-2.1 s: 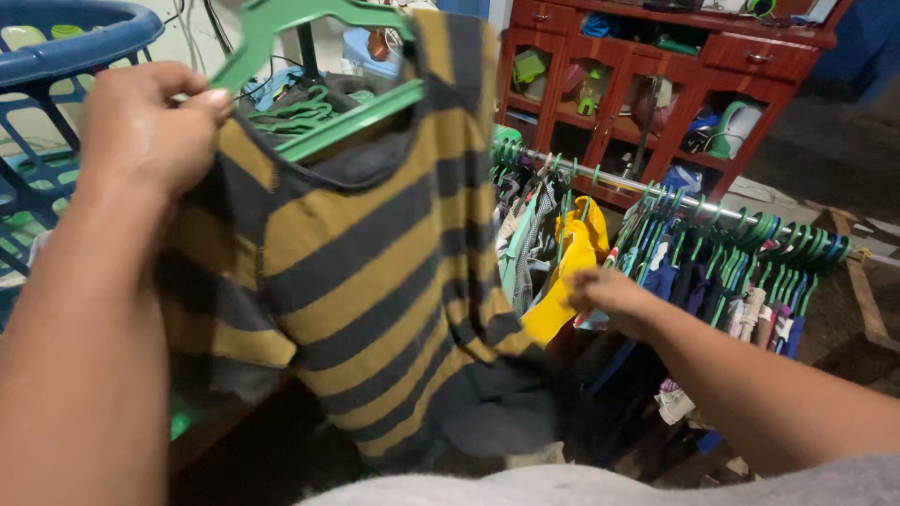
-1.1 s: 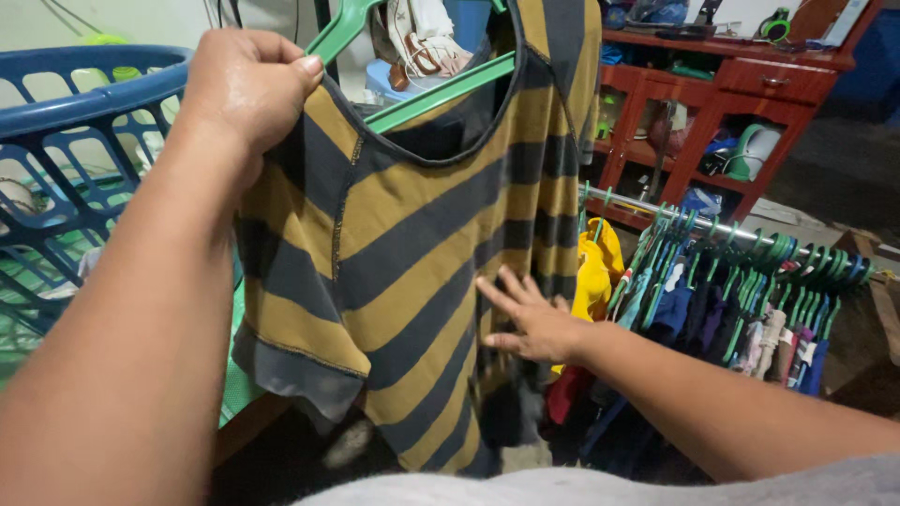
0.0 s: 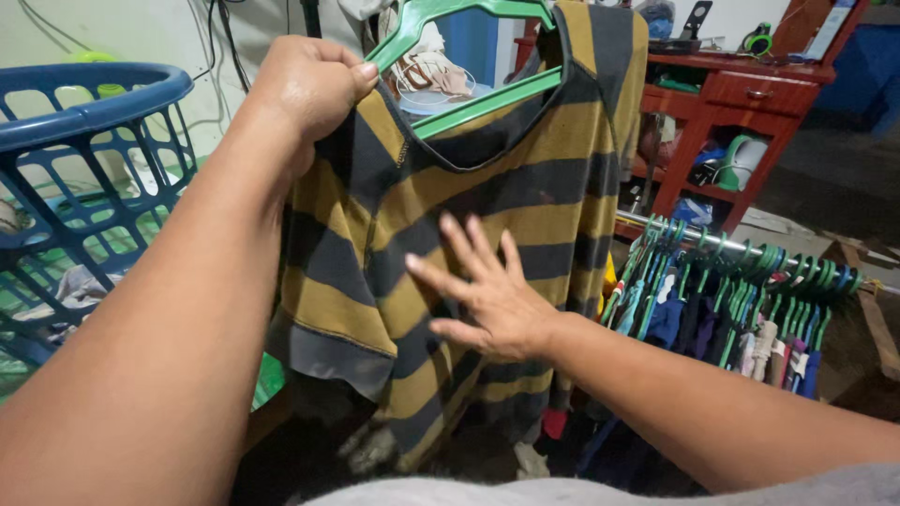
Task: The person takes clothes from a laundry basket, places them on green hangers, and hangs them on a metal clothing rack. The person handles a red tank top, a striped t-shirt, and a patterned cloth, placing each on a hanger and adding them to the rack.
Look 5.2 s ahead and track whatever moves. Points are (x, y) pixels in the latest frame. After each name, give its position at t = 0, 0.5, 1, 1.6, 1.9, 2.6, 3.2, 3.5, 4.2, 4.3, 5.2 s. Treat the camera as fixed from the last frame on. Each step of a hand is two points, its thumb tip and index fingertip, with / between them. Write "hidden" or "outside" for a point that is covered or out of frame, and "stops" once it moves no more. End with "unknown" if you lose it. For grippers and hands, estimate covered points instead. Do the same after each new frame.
mustard and black striped t-shirt: (457, 246) (439, 278) (438, 284) (446, 283) (445, 291) (437, 293) (502, 331) (546, 315) (576, 297) (567, 294) (599, 293)
green plastic hanger: (457, 21) (443, 58) (439, 67) (434, 49) (425, 51) (463, 64) (522, 176) (558, 204) (545, 198) (535, 194) (618, 197)
bunch of assorted clothes on hangers: (689, 312) (689, 312) (689, 312) (689, 312) (689, 312) (677, 329) (671, 329) (667, 314) (697, 317) (696, 323) (685, 312)
left hand: (373, 70)/(371, 86) (367, 114)/(363, 128) (365, 123)/(361, 136) (352, 107)/(355, 122) (343, 109)/(345, 118) (381, 103)/(376, 111) (476, 216)/(459, 217) (522, 242)/(512, 239) (513, 230)/(506, 210) (505, 227)/(499, 212) (588, 234)/(580, 222)
right hand: (439, 332)/(419, 267) (483, 299)/(487, 231) (485, 294)/(493, 223) (533, 241)/(555, 215) (550, 306)/(552, 297) (584, 374)/(584, 358) (625, 321)/(621, 302) (616, 306)/(594, 270) (649, 319)/(623, 295) (653, 322)/(625, 292) (659, 270)/(634, 233)

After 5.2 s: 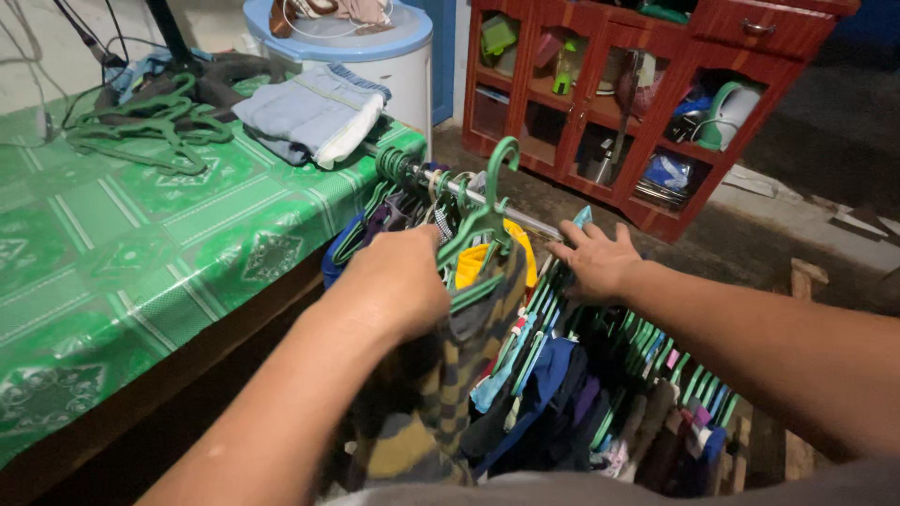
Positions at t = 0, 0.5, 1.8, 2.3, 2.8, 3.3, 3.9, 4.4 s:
mustard and black striped t-shirt: (436, 372) (468, 373) (470, 384) (470, 384) hidden hidden hidden hidden
green plastic hanger: (482, 225) (499, 246) hidden hidden hidden hidden hidden hidden
left hand: (428, 284)/(427, 258) (466, 298)/(465, 273) (415, 304)/(419, 278) (244, 232)/(242, 215) (54, 132)/(51, 118) outside outside outside
right hand: (571, 300)/(549, 246) (584, 305)/(559, 257) (525, 252)/(518, 186) (375, 216)/(356, 152) (190, 166)/(178, 106) outside outside outside

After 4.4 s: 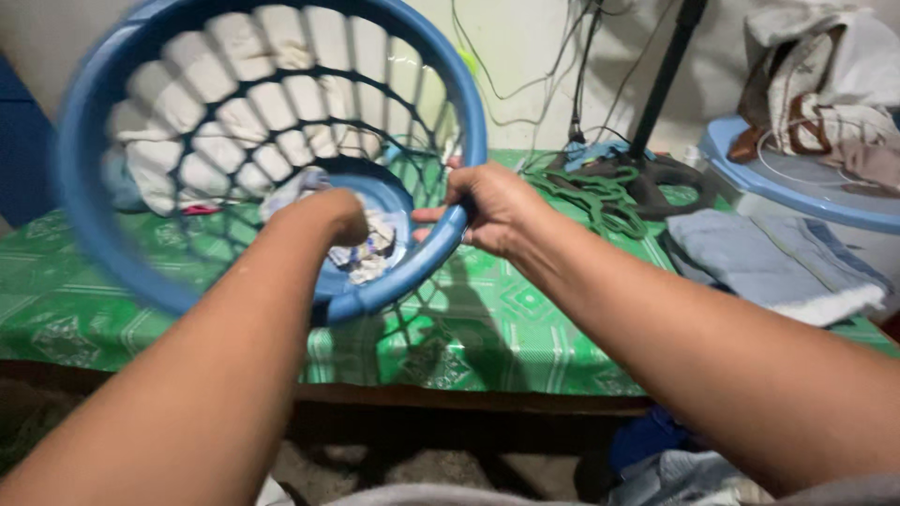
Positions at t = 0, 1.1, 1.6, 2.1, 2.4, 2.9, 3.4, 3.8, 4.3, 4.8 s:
blue laundry basket: (281, 162) (363, 194) (425, 244) stops
white and blue floral top: (359, 246) (449, 48) (641, 143) (667, 323) (688, 340) (715, 342) (751, 343) (747, 339) (747, 386) (718, 451)
green plastic hanger: (600, 217) (600, 217) (600, 217) (600, 217) (600, 217) (600, 217) (581, 204) (583, 171) (754, 188) (715, 239)
left hand: (350, 232)/(343, 232) outside (622, 9)/(654, 3) (720, 126)/(725, 131) (720, 154)/(729, 153) (615, 250)/(612, 256) (615, 270)/(605, 263) (586, 227)/(559, 198) (726, 271)/(709, 267) (665, 305)/(656, 307)
right hand: (449, 193)/(449, 165) (451, 117)/(437, 115) (647, 124)/(610, 126) (723, 288)/(704, 292) (741, 279)/(725, 265) (790, 273)/(794, 284) (787, 242)/(786, 253) (785, 234)/(772, 238) (869, 357)/(825, 300) outside

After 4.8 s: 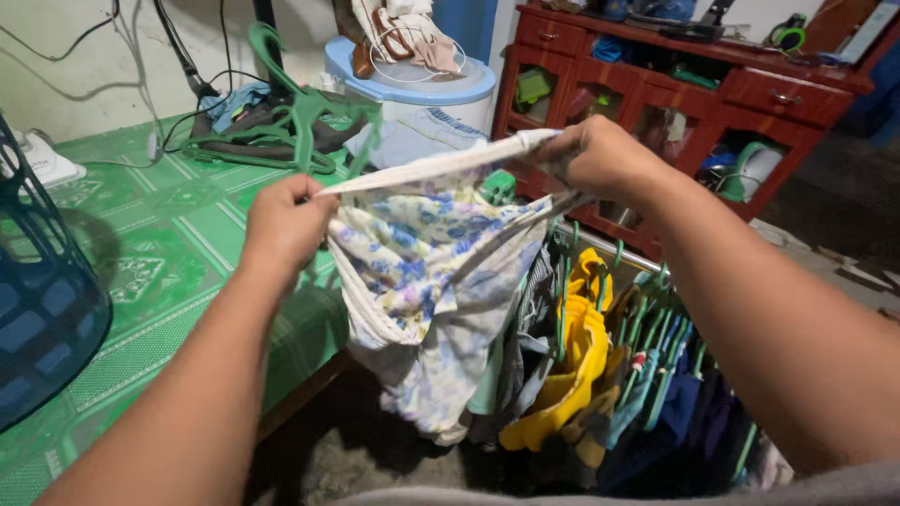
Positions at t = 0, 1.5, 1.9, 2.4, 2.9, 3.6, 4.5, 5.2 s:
white and blue floral top: (429, 281) hidden outside hidden (622, 442) (557, 337) (589, 331) (685, 314)
green plastic hanger: (309, 119) (558, 190) (693, 229) (687, 279) (499, 209) (543, 261) (569, 286) (591, 268)
left hand: (336, 202)/(332, 208) (550, 449)/(531, 387) (473, 391)/(465, 381) (599, 280)/(595, 282) (460, 227)/(444, 205) (524, 304)/(518, 292) (557, 313)/(544, 287) (585, 264)/(571, 207)
right hand: (552, 179)/(529, 165) (595, 204)/(610, 199) (729, 217)/(736, 224) (692, 268)/(678, 272) (643, 304)/(636, 283) (606, 267)/(592, 226) (687, 299)/(698, 259) (702, 293)/(721, 240)

